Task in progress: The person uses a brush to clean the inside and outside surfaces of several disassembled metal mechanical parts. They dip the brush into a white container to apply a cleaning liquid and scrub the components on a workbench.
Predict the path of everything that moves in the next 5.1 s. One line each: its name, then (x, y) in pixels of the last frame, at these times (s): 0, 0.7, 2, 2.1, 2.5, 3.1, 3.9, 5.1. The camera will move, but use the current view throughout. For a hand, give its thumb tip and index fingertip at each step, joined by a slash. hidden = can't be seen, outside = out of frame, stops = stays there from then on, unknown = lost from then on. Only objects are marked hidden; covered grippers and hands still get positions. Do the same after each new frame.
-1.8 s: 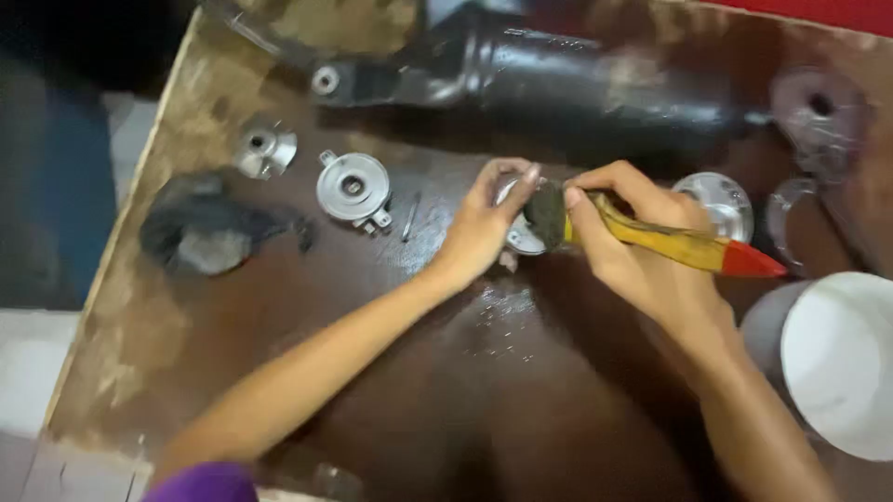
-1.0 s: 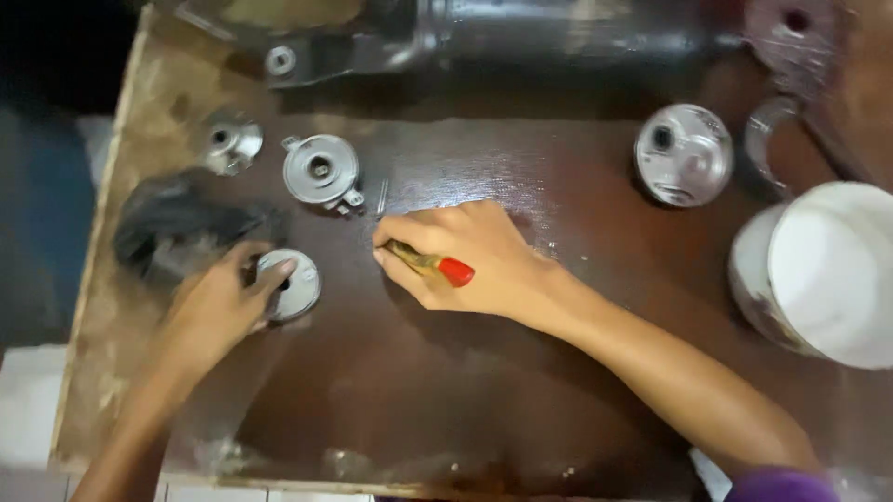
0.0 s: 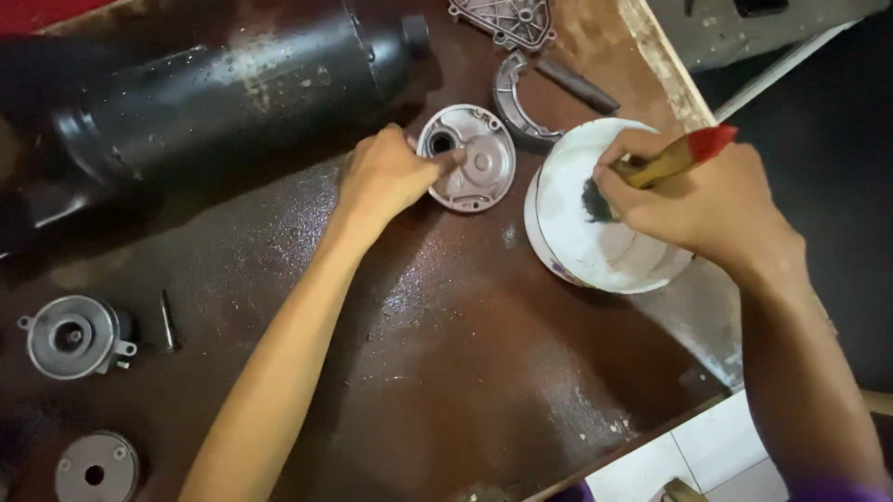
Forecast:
yellow paintbrush with red tip: (660, 167) (445, 220) (391, 205) (376, 213) (391, 209) (397, 207) (379, 222) (373, 260)
round aluminium gear cover: (466, 158) (368, 207) (312, 221) (309, 216) (300, 223) (311, 219) (310, 221) (320, 223)
left hand: (463, 158)/(407, 157) (323, 184)/(367, 175) (236, 216)/(277, 184) (234, 219)/(272, 185) (218, 221)/(269, 183) (228, 223)/(266, 188) (231, 227)/(267, 193) (244, 218)/(282, 187)
right hand: (607, 182)/(616, 174) (345, 197)/(347, 180) (313, 222)/(320, 217) (287, 183)/(294, 167) (319, 230)/(321, 221) (317, 207)/(321, 202) (289, 207)/(293, 188) (285, 265)/(283, 238)

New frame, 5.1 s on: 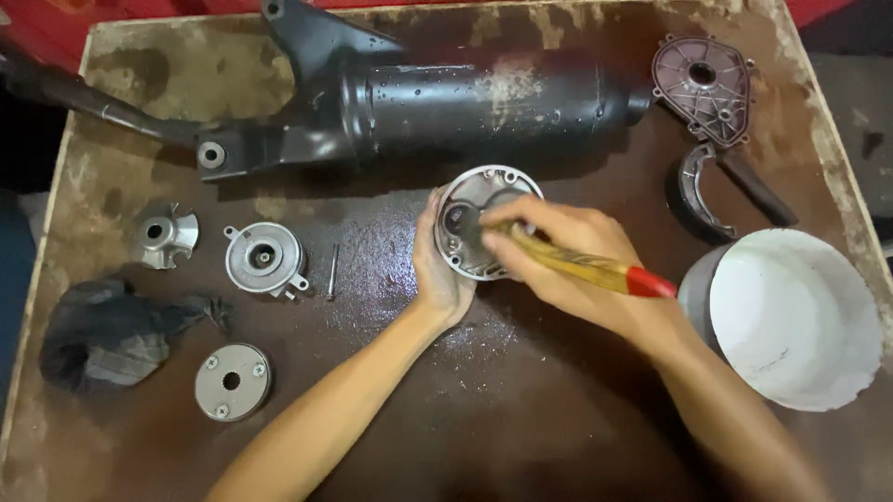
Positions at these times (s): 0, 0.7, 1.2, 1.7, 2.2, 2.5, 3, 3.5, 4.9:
yellow paintbrush with red tip: (569, 264) (576, 250) (568, 261) (561, 264) (571, 251) (576, 248) (587, 244) stops
right hand: (491, 245)/(491, 223) (503, 213)/(504, 193) (489, 251)/(487, 235) (487, 248)/(487, 231) (502, 219)/(503, 203) (505, 228)/(508, 209) (522, 201)/(523, 182) stops

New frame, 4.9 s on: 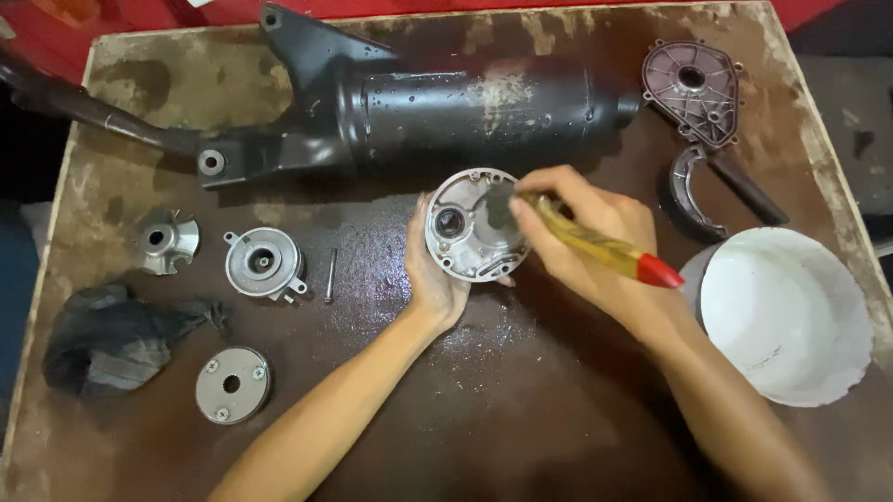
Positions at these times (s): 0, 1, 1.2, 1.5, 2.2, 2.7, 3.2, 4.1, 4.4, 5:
right hand: (515, 205)/(525, 187) (507, 230)/(512, 216) (502, 244)/(504, 226) (502, 247)/(504, 226) (518, 216)/(525, 202) (508, 236)/(511, 224) (501, 249)/(507, 232) stops

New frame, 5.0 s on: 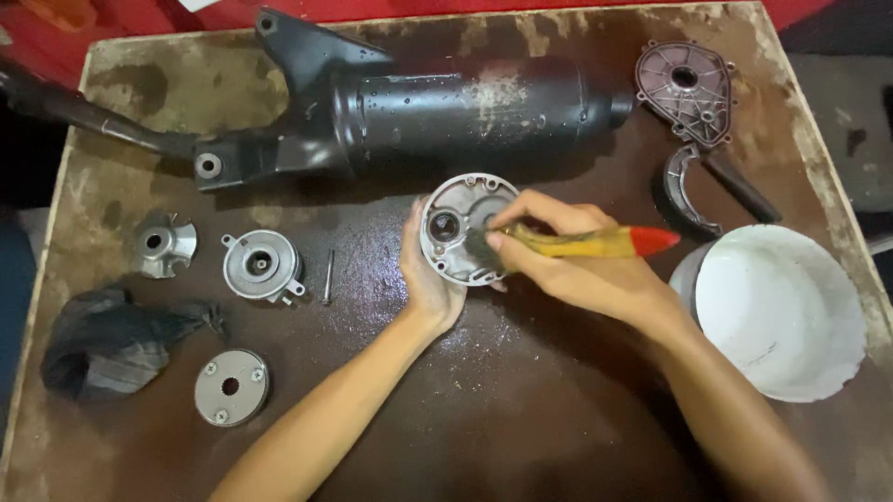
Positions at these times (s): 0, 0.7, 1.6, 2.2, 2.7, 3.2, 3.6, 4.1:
right hand: (497, 243)/(496, 230) (505, 213)/(510, 195) (507, 218)/(512, 204) (504, 230)/(510, 215) (510, 209)/(516, 190) (507, 227)/(509, 215) (510, 212)/(515, 192) (508, 216)/(514, 199)

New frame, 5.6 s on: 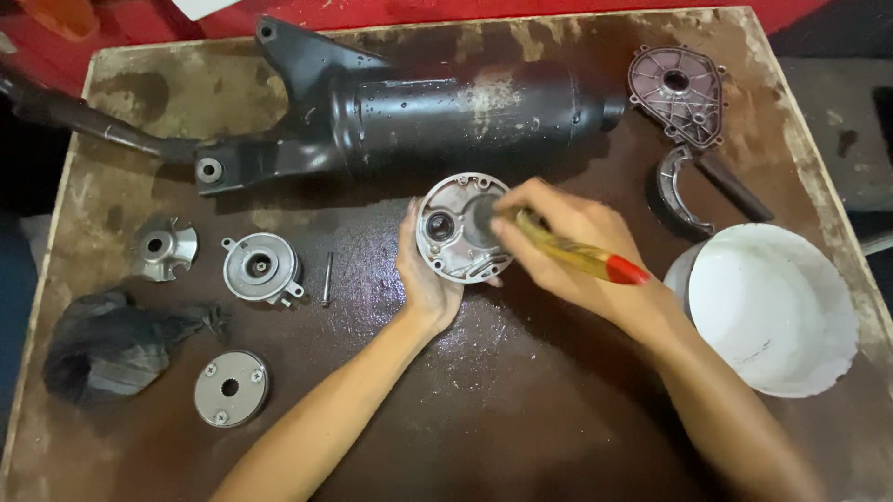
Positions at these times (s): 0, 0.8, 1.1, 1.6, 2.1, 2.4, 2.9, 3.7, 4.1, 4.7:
yellow paintbrush with red tip: (561, 248) (568, 255) (553, 265) (561, 249) (560, 249) (559, 251) (564, 248) (577, 241) (573, 241) (580, 239)
round aluminium gear cover: (469, 227) (473, 229) (471, 225) (483, 229) (490, 232) (487, 233) (491, 236) (485, 232) stops
left hand: (411, 209)/(460, 198) (412, 207)/(455, 199) (408, 207)/(458, 196) (424, 208)/(475, 199) (428, 209)/(480, 202) (432, 210)/(480, 203) (434, 209)/(482, 203) (425, 207)/(470, 197) (420, 208)/(471, 197) (418, 207)/(468, 197)
right hand: (502, 229)/(506, 211) (487, 242)/(487, 227) (479, 244)/(484, 229) (490, 227)/(496, 215) (490, 243)/(494, 232) (486, 238)/(491, 222) (491, 234)/(496, 220) (511, 212)/(520, 200) (508, 230)/(514, 215) (514, 240)/(520, 228)

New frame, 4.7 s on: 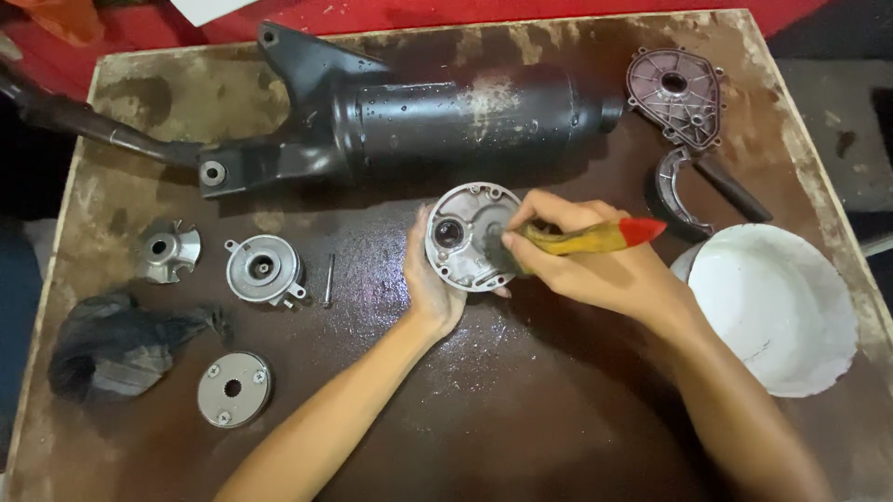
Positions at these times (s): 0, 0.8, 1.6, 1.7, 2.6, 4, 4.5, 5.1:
yellow paintbrush with red tip: (575, 241) (569, 242) (582, 234) (571, 245) (578, 239) (847, 258) (575, 261) (582, 280)
left hand: (415, 211)/(465, 201) (409, 215)/(453, 199) (412, 213)/(444, 197) (413, 217)/(450, 199) (419, 215)/(448, 184) stops
right hand: (510, 242)/(516, 231) (508, 234)/(520, 224) (517, 207)/(525, 194) (502, 249)/(506, 235) (513, 217)/(520, 209) (753, 258)/(756, 243) (504, 224)/(513, 217) (503, 259)/(509, 247)

